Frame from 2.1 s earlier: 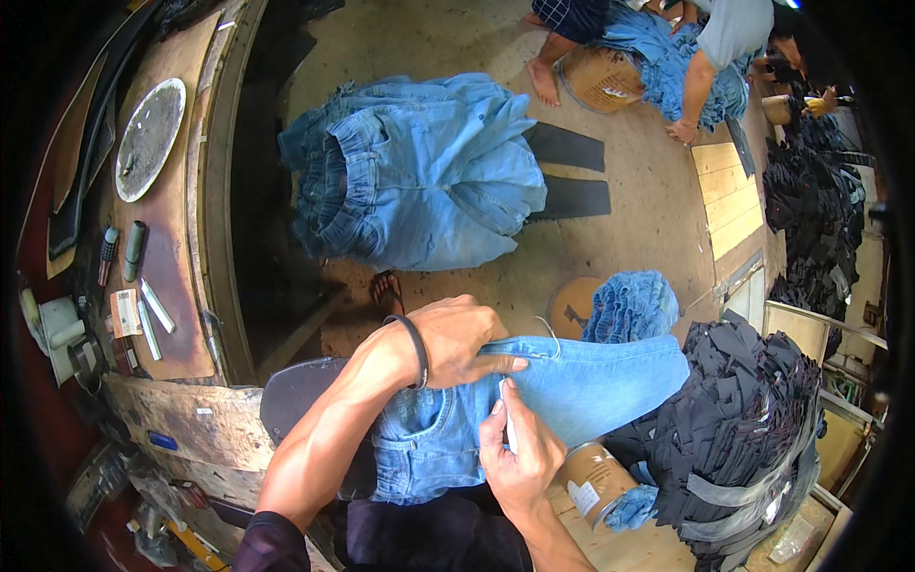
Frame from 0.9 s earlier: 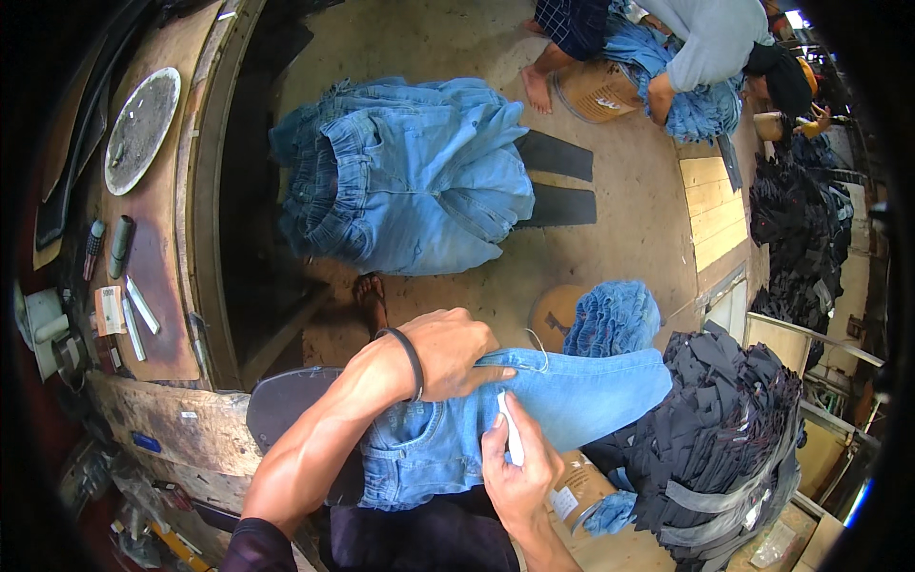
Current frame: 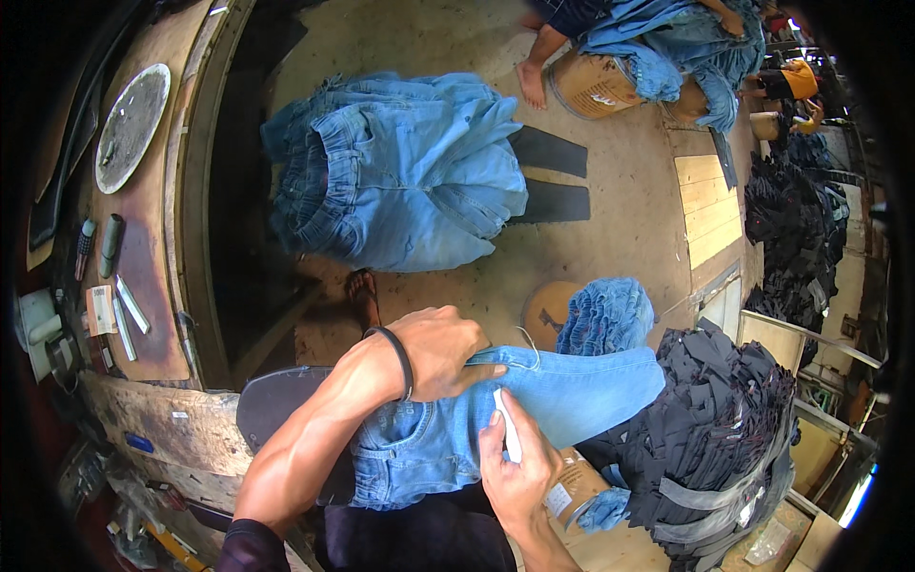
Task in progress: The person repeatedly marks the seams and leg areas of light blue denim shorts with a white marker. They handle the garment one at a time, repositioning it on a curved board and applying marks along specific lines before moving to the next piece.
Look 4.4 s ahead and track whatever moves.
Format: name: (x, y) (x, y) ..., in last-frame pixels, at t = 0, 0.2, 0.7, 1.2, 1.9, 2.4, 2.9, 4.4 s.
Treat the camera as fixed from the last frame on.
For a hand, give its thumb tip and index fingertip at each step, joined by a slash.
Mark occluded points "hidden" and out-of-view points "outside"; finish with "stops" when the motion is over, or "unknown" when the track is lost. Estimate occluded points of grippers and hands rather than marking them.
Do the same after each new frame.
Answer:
light blue denim shorts: (483, 408) (483, 408) (480, 407) (484, 407) (483, 408) (487, 407) (489, 409) (511, 397)
white marker: (508, 423) (508, 425) (501, 421) (506, 441) (505, 438) (509, 441) (513, 430) (636, 340)
left hand: (499, 374)/(456, 363) (497, 374)/(457, 365) (499, 374)/(455, 365) (499, 372)/(479, 355) (495, 368)/(477, 355) (495, 368)/(477, 355) (495, 365)/(480, 357) (516, 434)/(496, 372)
right hand: (492, 421)/(501, 396) (494, 422)/(504, 396) (490, 421)/(499, 394) (493, 431)/(503, 408) (494, 431)/(504, 404) (497, 431)/(508, 403) (499, 432)/(509, 404) (638, 344)/(641, 332)

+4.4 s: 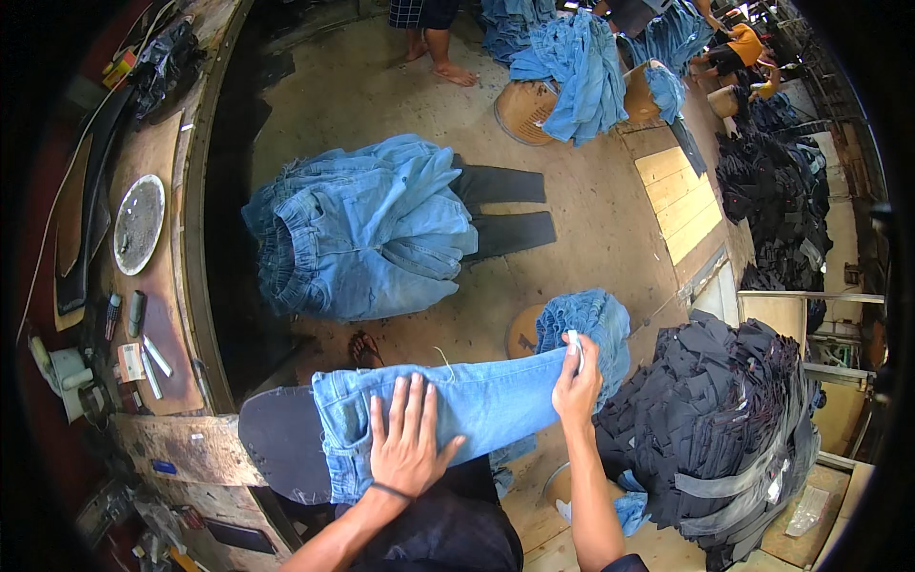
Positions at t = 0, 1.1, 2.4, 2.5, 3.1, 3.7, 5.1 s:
white marker: (573, 343) (505, 403) (511, 429) (516, 431) (525, 429) (511, 425) (548, 399)
left hand: (463, 438)/(431, 385) (506, 351)/(478, 351) (505, 350)/(483, 352) (506, 349)/(484, 352) (511, 368)/(477, 364) (501, 356)/(476, 359) (354, 384)/(338, 391)
right hand: (575, 346)/(577, 335) (497, 399)/(502, 373) (503, 421)/(508, 399) (506, 422)/(512, 400) (510, 427)/(517, 406) (502, 424)/(505, 402) (542, 401)/(544, 386)

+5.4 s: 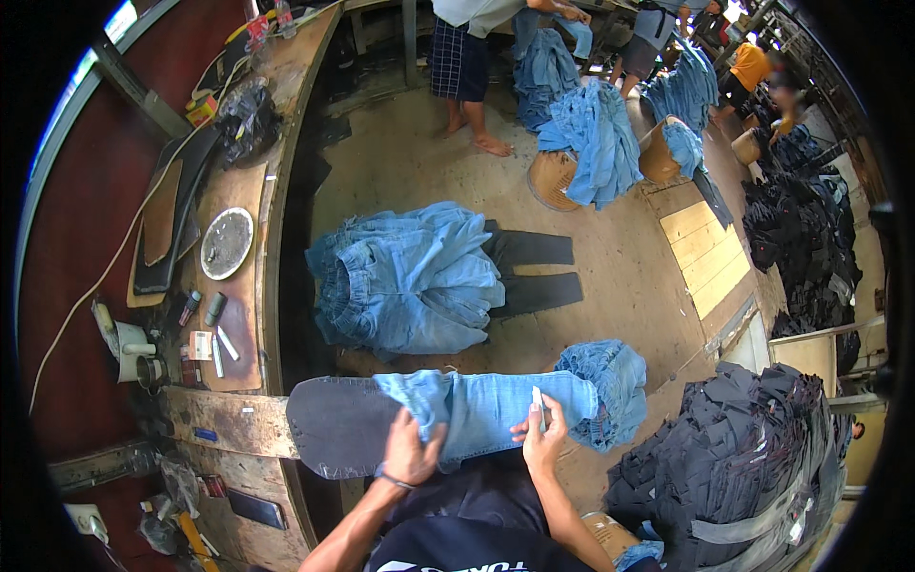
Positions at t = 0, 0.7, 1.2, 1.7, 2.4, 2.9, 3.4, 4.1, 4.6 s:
light blue denim shorts: (475, 409) (489, 403) (494, 404) (497, 405) (497, 404) (500, 405) (496, 408) (461, 417) (462, 411)
white marker: (538, 405) (515, 421) (529, 425) (532, 423) (527, 423) (518, 439) (545, 409) (494, 427) (490, 428)
left hand: (438, 430)/(425, 416) (488, 423)/(483, 416) (491, 421)/(491, 413) (494, 430)/(495, 420) (480, 428)/(484, 422) (468, 435)/(480, 436) (478, 432)/(486, 426) (434, 428)/(438, 413) (435, 431)/(438, 414)
right hand: (534, 405)/(535, 399) (504, 413)/(513, 429) (517, 415)/(521, 432) (519, 416)/(519, 433) (504, 423)/(504, 430) (510, 441)/(518, 439) (529, 412)/(538, 415) (477, 413)/(482, 432) (470, 419)/(470, 429)

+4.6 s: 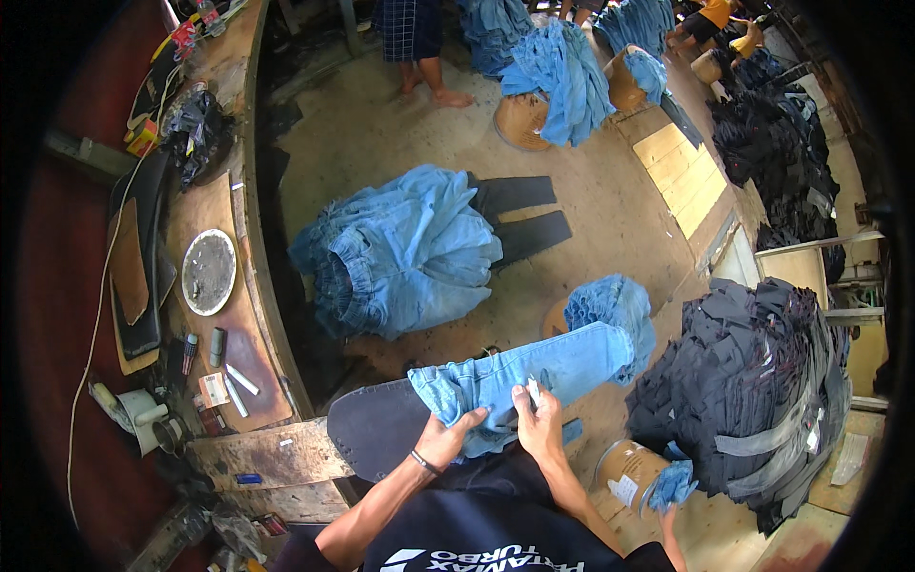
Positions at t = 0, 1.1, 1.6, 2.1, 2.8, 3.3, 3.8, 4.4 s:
light blue denim shorts: (503, 383) (504, 385) (503, 381) (505, 379) (511, 378) (509, 379) (568, 354) (550, 360)
white marker: (535, 393) (509, 429) (523, 414) (503, 416) (508, 420) (502, 429) (687, 280) (588, 356)
left hand: (484, 410)/(479, 391) (439, 411)/(479, 405) (432, 412)/(468, 398) (424, 417)/(470, 400) (428, 389)/(485, 380) (431, 395)/(478, 383) (518, 401)/(518, 393) (534, 383)/(533, 390)
right hand: (514, 389)/(514, 398) (501, 440)/(501, 418) (510, 418)/(515, 397) (486, 431)/(488, 411) (506, 418)/(513, 395) (501, 430)/(503, 411) (673, 270)/(667, 280) (571, 352)/(580, 356)

